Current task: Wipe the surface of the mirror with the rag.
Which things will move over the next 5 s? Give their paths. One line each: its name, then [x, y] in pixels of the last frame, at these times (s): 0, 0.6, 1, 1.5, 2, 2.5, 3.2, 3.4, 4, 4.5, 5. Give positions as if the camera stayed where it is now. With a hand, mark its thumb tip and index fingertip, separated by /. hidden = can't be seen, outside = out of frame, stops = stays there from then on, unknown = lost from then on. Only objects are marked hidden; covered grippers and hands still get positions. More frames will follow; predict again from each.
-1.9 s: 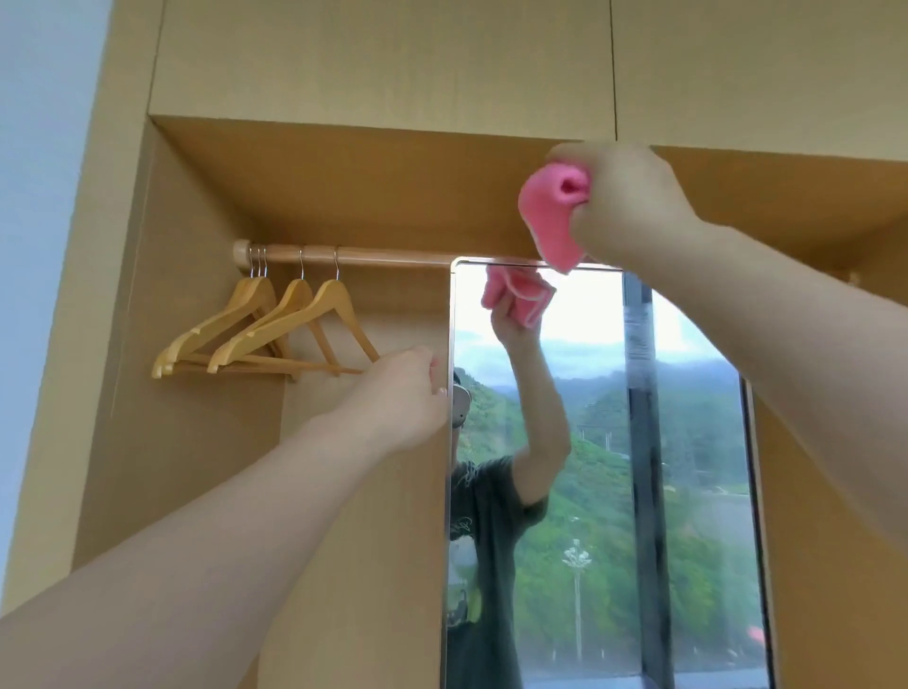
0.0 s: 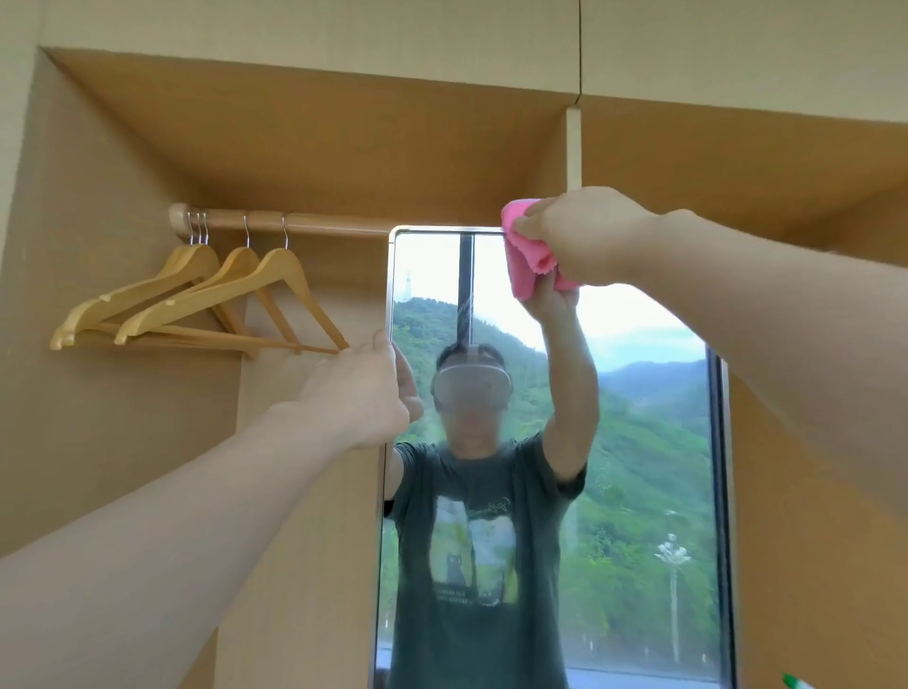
pink cleaning rag: [528, 244] [669, 252] [682, 252] [698, 291] [708, 376] [714, 469] [724, 582] [719, 614] outside outside outside
tall metal-framed mirror: [556, 469] [543, 546] stops
left hand: [394, 398]/[400, 364] [476, 456]/[520, 417] [511, 505]/[553, 466] [522, 590]/[569, 557] [533, 657]/[576, 618] outside/[573, 677] outside outside outside outside outside
right hand: [537, 237]/[541, 256] [707, 262]/[661, 260] [717, 268]/[679, 265] [676, 314]/[687, 281] [694, 409]/[689, 375] [724, 528]/[722, 427] [730, 648]/[737, 536] [721, 674]/[733, 568] outside/[738, 688] outside outside

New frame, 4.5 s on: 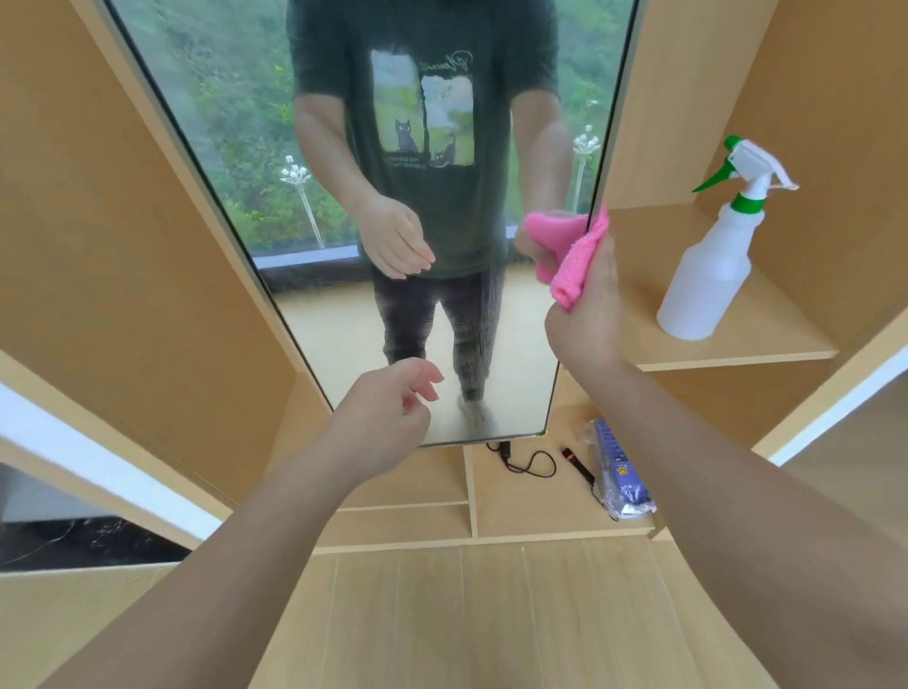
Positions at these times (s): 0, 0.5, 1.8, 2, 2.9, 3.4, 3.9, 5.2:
pink cleaning rag: [579, 261] [569, 309] [547, 419] [544, 433] [374, 144] outside hidden hidden
left hand: [407, 400]/[445, 382] [411, 415]/[445, 402] [407, 441]/[439, 434] [404, 431]/[436, 425] [390, 138]/[348, 160] outside unknown
right hand: [572, 306]/[598, 216] [564, 352]/[585, 271] [535, 443]/[558, 394] [529, 452]/[555, 418] [397, 89]/[371, 22] outside unknown

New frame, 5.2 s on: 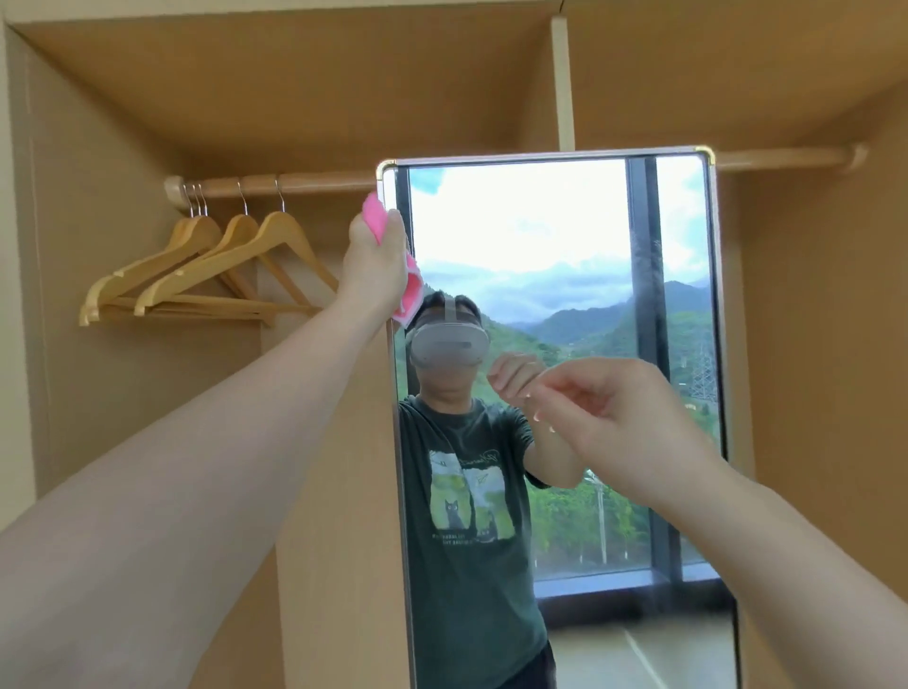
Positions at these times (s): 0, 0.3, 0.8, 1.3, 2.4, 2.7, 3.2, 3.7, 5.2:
pink cleaning rag: [394, 256] [396, 334] [405, 430] [414, 537] outside outside outside outside outside
left hand: [390, 210]/[374, 212] [404, 296]/[383, 285] [412, 402]/[389, 381] [420, 514]/[391, 479] outside/[402, 669] outside outside outside outside
right hand: [539, 390]/[529, 415] [558, 472]/[555, 508] [576, 606]/[606, 655] outside outside outside outside outside outside

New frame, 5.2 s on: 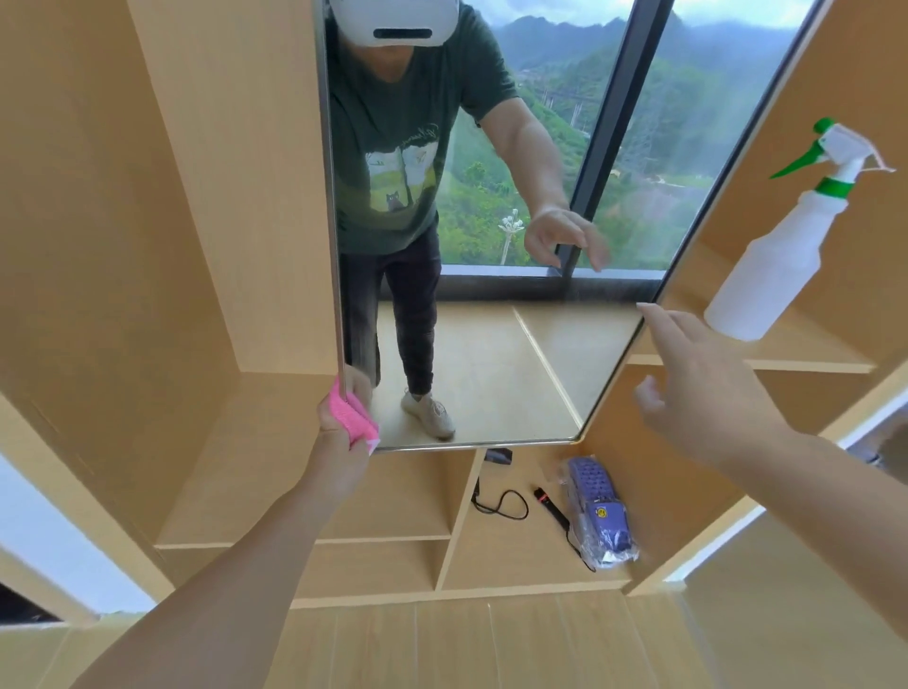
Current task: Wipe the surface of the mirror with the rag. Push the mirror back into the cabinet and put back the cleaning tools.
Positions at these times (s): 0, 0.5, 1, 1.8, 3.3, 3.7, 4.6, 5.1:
pink cleaning rag: [352, 415] [318, 364] [246, 255] hidden hidden hidden hidden outside
tall metal-framed mirror: [525, 178] [525, 178] [525, 178] [525, 178] [528, 21] outside outside outside
right hand: [651, 375]/[643, 299] [638, 395]/[615, 329] [639, 186]/[592, 123] unknown

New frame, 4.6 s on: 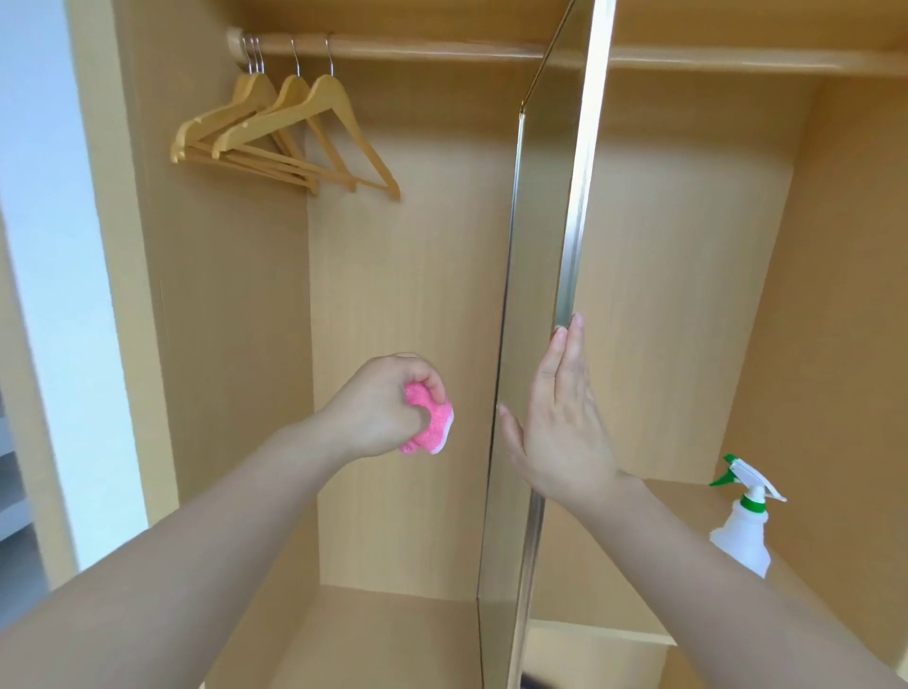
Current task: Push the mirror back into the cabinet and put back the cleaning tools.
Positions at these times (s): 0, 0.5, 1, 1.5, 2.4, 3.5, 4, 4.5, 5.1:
pink cleaning rag: [428, 419] [382, 385] [405, 383] [412, 382] [589, 496] [643, 523] [582, 589] [367, 684] outside
tall metal-framed mirror: [532, 355] [511, 345] [509, 336] [507, 337] [517, 382] stops
white spray bottle with green nozzle: [742, 537] [742, 537] [742, 537] [742, 537] [725, 548] [723, 528] [650, 584] [396, 673] outside
left hand: [406, 418]/[442, 412] [368, 384]/[397, 369] [390, 387]/[420, 367] [397, 383]/[424, 365] [573, 489]/[608, 490] [676, 476]/[663, 453] [583, 532]/[602, 553] [400, 614]/[406, 630] outside
right hand: [505, 405]/[562, 336] [492, 384]/[546, 331] [493, 370]/[538, 317] [493, 366]/[534, 314] [746, 499]/[746, 485] [709, 479]/[712, 492] [615, 550]/[603, 518] [407, 644]/[392, 624] outside

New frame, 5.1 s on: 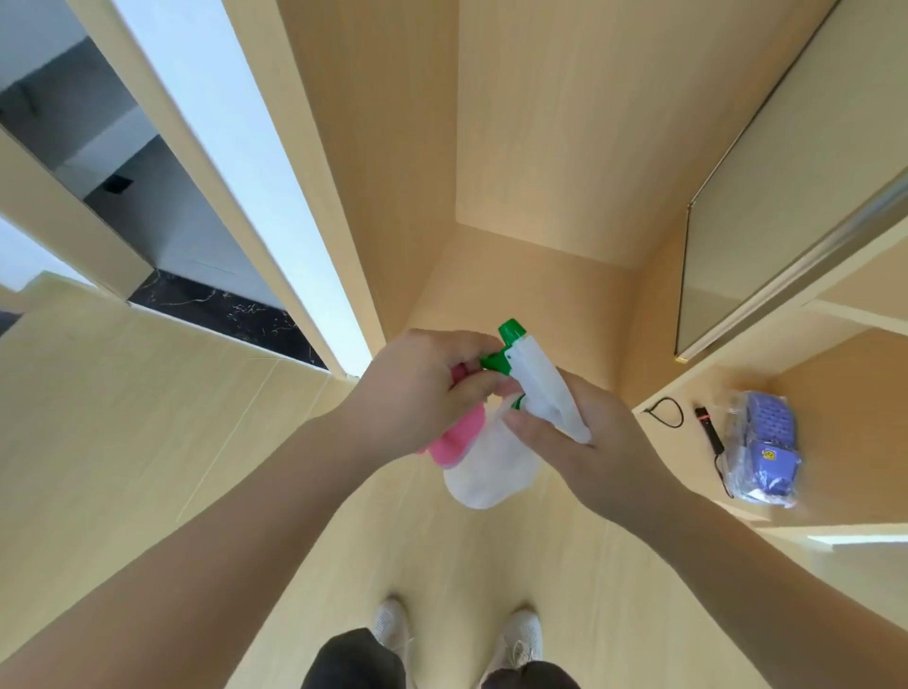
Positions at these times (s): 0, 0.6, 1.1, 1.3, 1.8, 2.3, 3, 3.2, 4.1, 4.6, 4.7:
pink cleaning rag: [457, 432] [444, 447] [455, 452] [462, 450] [461, 447] [465, 447] [471, 437] [478, 427] [472, 427] [463, 416] [461, 411]
white spray bottle with green nozzle: [499, 440] [425, 471] [498, 461] [515, 452] [527, 438] [491, 471] stops
left hand: [509, 373]/[509, 390] [465, 424]/[465, 432] [470, 435]/[479, 427] [476, 433]/[485, 428] [472, 429]/[480, 430] [480, 428]/[479, 433] [471, 431]/[479, 412] [464, 415]/[470, 414] [445, 416]/[450, 397] [436, 406]/[444, 401] [432, 402]/[443, 388]
right hand: [510, 411]/[499, 393] [465, 458]/[466, 439] [523, 440]/[525, 435] [540, 429]/[550, 420] [550, 412]/[572, 405] [488, 447]/[496, 433] [490, 430]/[484, 430] [498, 425]/[491, 424] [503, 425]/[500, 414] [486, 425]/[485, 417] [481, 422]/[482, 406]

